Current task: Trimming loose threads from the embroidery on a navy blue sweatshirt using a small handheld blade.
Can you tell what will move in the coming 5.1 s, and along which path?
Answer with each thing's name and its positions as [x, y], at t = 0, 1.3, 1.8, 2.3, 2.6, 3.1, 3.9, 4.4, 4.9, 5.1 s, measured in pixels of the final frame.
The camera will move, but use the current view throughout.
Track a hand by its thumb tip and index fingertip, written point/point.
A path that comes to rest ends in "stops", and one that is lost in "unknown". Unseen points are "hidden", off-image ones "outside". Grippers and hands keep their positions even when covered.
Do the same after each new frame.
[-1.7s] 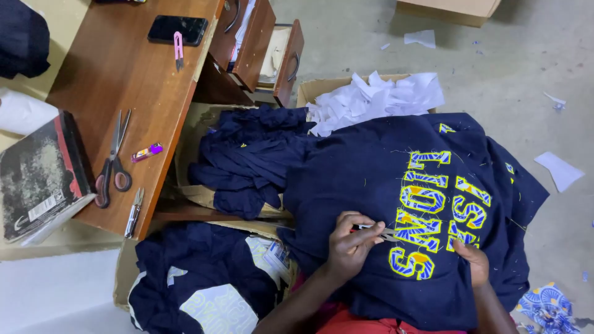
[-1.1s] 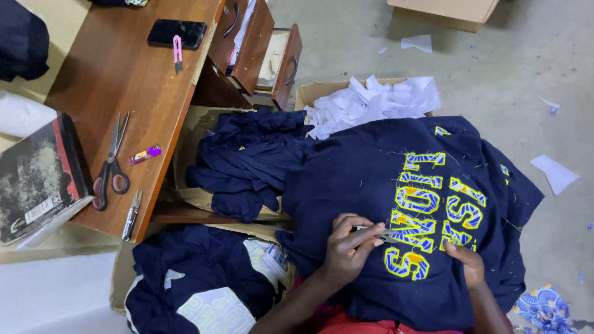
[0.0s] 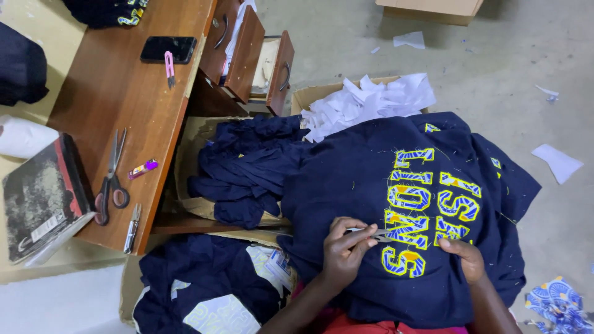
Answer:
small metal thread snips with red grip: [374, 234] [379, 241] [386, 240] [377, 237] [381, 235] [378, 241] [381, 235] [379, 235] [380, 233] [384, 232]
left hand: [376, 237]/[376, 225] [384, 246]/[386, 233] [381, 244]/[392, 237] [378, 240]/[379, 227] [376, 234]/[382, 227] [378, 244]/[379, 232] [382, 239]/[382, 227] [381, 238]/[379, 227] [381, 237]/[380, 225] [383, 235]/[387, 222]
right hand: [441, 241]/[430, 219] [434, 243]/[426, 227] [435, 251]/[434, 239] [433, 245]/[422, 219] [435, 246]/[425, 229] [439, 245]/[419, 227] [439, 245]/[416, 221] [440, 246]/[420, 227] [437, 246]/[422, 229] [435, 259]/[434, 246]

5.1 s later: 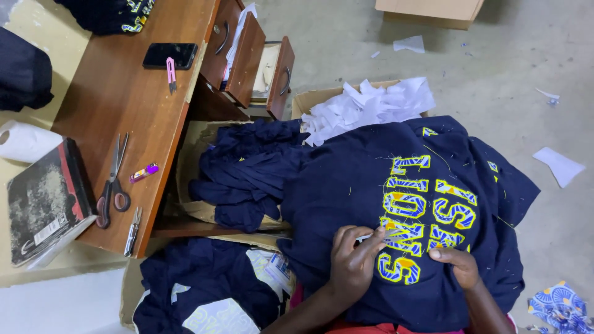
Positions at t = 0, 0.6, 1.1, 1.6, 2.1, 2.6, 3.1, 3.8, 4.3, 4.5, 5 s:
small metal thread snips with red grip: [381, 237] [383, 238] [392, 240] [392, 237] [395, 241] [397, 243] [396, 247] [394, 243] [390, 248] [389, 249] [394, 246]
left hand: [380, 240]/[383, 227] [380, 241]/[382, 231] [392, 246]/[393, 230] [388, 244]/[390, 230] [384, 244]/[396, 236] [399, 249]/[402, 237] [394, 251]/[402, 239] [392, 249]/[394, 238] [389, 255]/[393, 243] [387, 256]/[392, 243] [386, 248]/[397, 242]
right hand: [434, 263]/[433, 251] [433, 261]/[428, 252] [431, 244]/[432, 227] [431, 244]/[431, 222] [429, 244]/[430, 221] [429, 247]/[430, 219] [430, 243]/[430, 219] [428, 248]/[429, 224] [435, 253]/[433, 247] stops

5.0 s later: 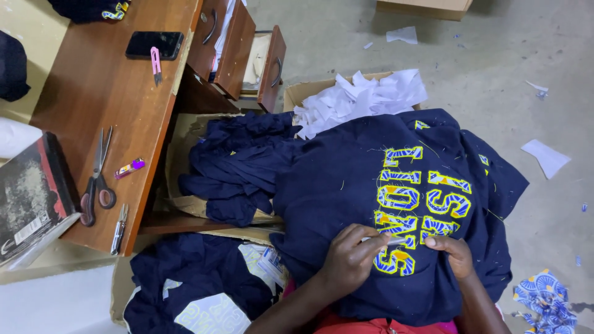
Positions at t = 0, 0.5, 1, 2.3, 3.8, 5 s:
small metal thread snips with red grip: [386, 240] [385, 242] [380, 237] [376, 249] [382, 257] [386, 251]
left hand: [378, 243]/[389, 237] [382, 248]/[386, 236] [379, 242]/[382, 229] [374, 255]/[379, 241] [380, 262]/[384, 250] [383, 255]/[389, 246]
right hand: [429, 245]/[428, 238] [429, 248]/[428, 241] [431, 250]/[430, 240] [426, 253]/[415, 226] [426, 249]/[418, 221] [427, 250]/[416, 218]

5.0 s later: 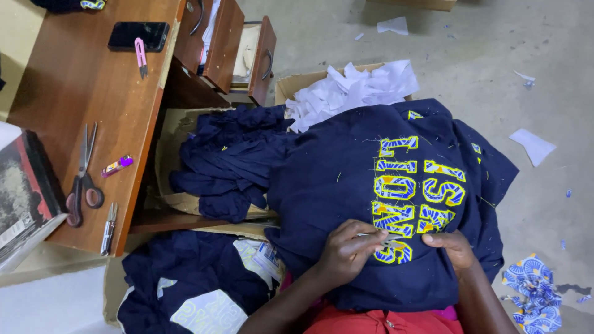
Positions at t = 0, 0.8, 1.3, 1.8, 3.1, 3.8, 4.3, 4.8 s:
small metal thread snips with red grip: [382, 238] [381, 246] [392, 289] [432, 312] [379, 235] [382, 229] [394, 239] [394, 236]
left hand: [379, 243]/[385, 233] [376, 250]/[382, 236] [381, 280]/[403, 273] [418, 300]/[430, 300] [372, 234]/[393, 241] [378, 233]/[395, 237] [385, 242]/[397, 231] [389, 238]/[395, 228]
right hand: [422, 237]/[410, 206] [423, 235]/[411, 206] [419, 193]/[411, 172] [402, 254]/[404, 221] [408, 253]/[409, 223] [412, 250]/[416, 216] [408, 250]/[416, 213] [412, 248]/[419, 213]

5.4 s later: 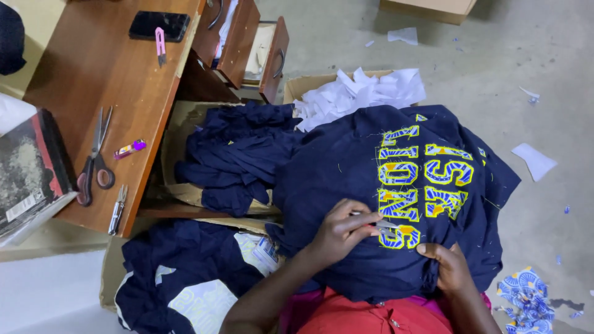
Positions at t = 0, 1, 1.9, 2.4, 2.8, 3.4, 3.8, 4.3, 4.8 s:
small metal thread snips with red grip: [379, 222] [387, 253] [388, 251] [393, 246] [378, 242] [380, 248] [383, 245] [385, 250] [383, 250]
left hand: [376, 229]/[381, 215] [391, 266]/[383, 248] [392, 265]/[384, 246] [395, 260]/[391, 241] [380, 253]/[373, 236] [381, 258]/[375, 244] [383, 255]/[379, 239] [385, 260]/[382, 245] [386, 261]/[377, 244]

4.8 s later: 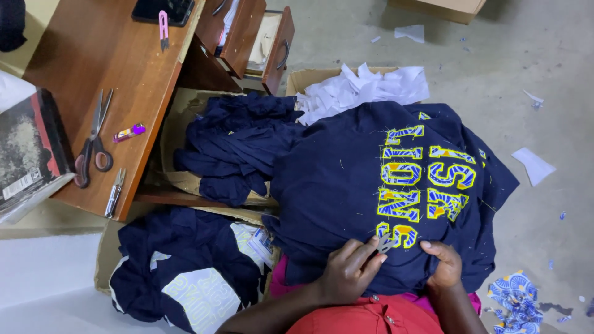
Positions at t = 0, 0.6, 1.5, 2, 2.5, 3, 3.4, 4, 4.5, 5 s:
small metal thread snips with red grip: [382, 246] [380, 242] [380, 241] [384, 241] [382, 253] [379, 245] [371, 250] [382, 244] [379, 241] [388, 245]
left hand: [384, 256]/[377, 240] [380, 252]/[374, 236] [381, 250]/[374, 236] [383, 251]/[380, 238] [378, 260]/[376, 246] [375, 249]/[377, 239] [374, 251]/[372, 237] [380, 252]/[379, 239] [375, 245]/[375, 236] [383, 250]/[388, 238]

